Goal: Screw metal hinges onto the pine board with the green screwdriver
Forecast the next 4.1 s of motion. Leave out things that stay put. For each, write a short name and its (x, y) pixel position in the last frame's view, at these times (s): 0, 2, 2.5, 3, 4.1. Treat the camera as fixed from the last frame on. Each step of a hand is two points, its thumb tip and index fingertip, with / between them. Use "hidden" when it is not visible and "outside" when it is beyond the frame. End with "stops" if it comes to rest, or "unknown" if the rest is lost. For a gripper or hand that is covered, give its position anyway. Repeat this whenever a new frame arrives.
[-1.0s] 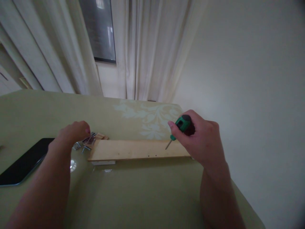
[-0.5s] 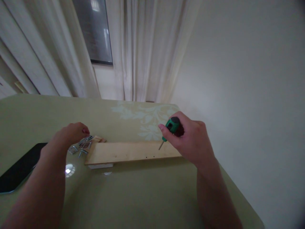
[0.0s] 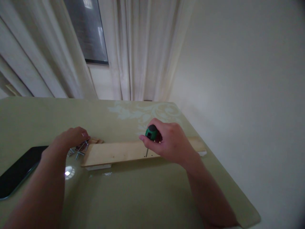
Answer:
green-handled screwdriver: (151, 136) (140, 137) (149, 138) (149, 142) (167, 153)
right hand: (141, 137)/(152, 135) (133, 137)/(138, 135) (144, 137)/(150, 135) (141, 145)/(142, 142) (164, 156)/(157, 152)

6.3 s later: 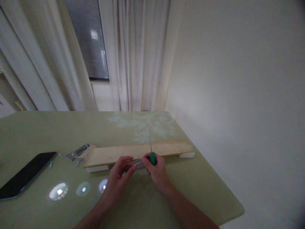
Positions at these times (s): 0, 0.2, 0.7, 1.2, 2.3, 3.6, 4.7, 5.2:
green-handled screwdriver: (152, 155) (154, 151) (154, 150) (153, 151) (146, 158) stops
small metal hinge: (138, 163) (141, 161) (143, 157) (142, 159) (141, 160) (141, 157) stops
left hand: (134, 165)/(132, 159) (138, 166)/(135, 167) (141, 176)/(145, 165) (138, 175)/(144, 163) (138, 173)/(141, 161) (135, 171)/(139, 157) (77, 161)/(74, 168) (109, 137)/(110, 138)
right hand: (141, 156)/(143, 160) (145, 154)/(147, 157) (147, 153)/(148, 155) (147, 154)/(148, 156) (144, 160)/(142, 159) stops

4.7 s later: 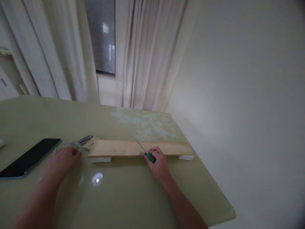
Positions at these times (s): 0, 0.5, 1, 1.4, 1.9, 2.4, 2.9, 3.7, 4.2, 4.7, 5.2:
green-handled screwdriver: (148, 155) (147, 154) (149, 154) (151, 154) (151, 153) (150, 153) (157, 146) (153, 130) (151, 132) (147, 133) (147, 132)
small metal screw: hidden hidden (134, 130) (141, 151) (141, 152) (142, 153) (142, 152) (141, 151) (141, 152) (141, 152) (145, 148)
left hand: (80, 151)/(77, 157) (116, 132)/(117, 133) (141, 133)/(139, 135) (139, 150)/(140, 151) (140, 150)/(144, 153) (140, 151)/(142, 155) (140, 152)/(142, 153) (141, 152)/(140, 153) (141, 153)/(141, 153) (142, 152)/(141, 153) (144, 157)/(142, 153)
right hand: (147, 156)/(145, 156) (146, 157)/(145, 155) (147, 158)/(145, 155) (147, 156)/(146, 154) (147, 157)/(145, 153) (146, 157)/(145, 154) (159, 148)/(153, 143) (149, 125)/(148, 120) (146, 128)/(145, 123) (144, 130)/(141, 124) (144, 130)/(141, 119)

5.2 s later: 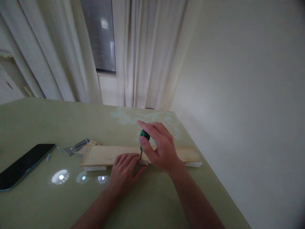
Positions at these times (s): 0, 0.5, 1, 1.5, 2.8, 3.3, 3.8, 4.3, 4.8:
green-handled screwdriver: (143, 140) (145, 142) (142, 144) (143, 147) (145, 148) (144, 142) stops
right hand: (140, 137)/(136, 123) (142, 138)/(137, 125) (145, 140)/(134, 125) (142, 144)/(135, 132) (142, 142)/(137, 130) (142, 141)/(139, 127) (146, 140)/(136, 125) (141, 142)/(137, 133) (145, 140)/(137, 125)

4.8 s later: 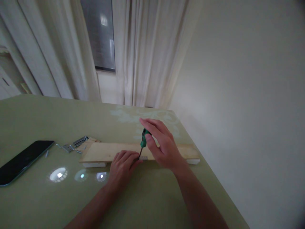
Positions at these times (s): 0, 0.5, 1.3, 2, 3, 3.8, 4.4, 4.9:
right hand: (145, 136)/(137, 122) (142, 138)/(139, 126) (143, 136)/(140, 123) (140, 140)/(132, 125) (141, 141)/(131, 127) (138, 141)/(137, 132) (139, 138)/(140, 131) (141, 140)/(133, 124)

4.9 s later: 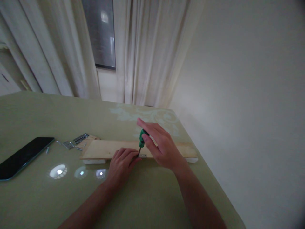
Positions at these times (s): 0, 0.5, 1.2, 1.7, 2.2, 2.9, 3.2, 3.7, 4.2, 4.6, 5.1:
right hand: (141, 138)/(133, 122) (137, 139)/(134, 124) (140, 140)/(133, 124) (138, 141)/(136, 132) (140, 139)/(132, 122) (140, 140)/(132, 122) (142, 140)/(134, 123) (136, 140)/(135, 130) (140, 137)/(137, 119) (139, 138)/(133, 125) (140, 137)/(136, 129)

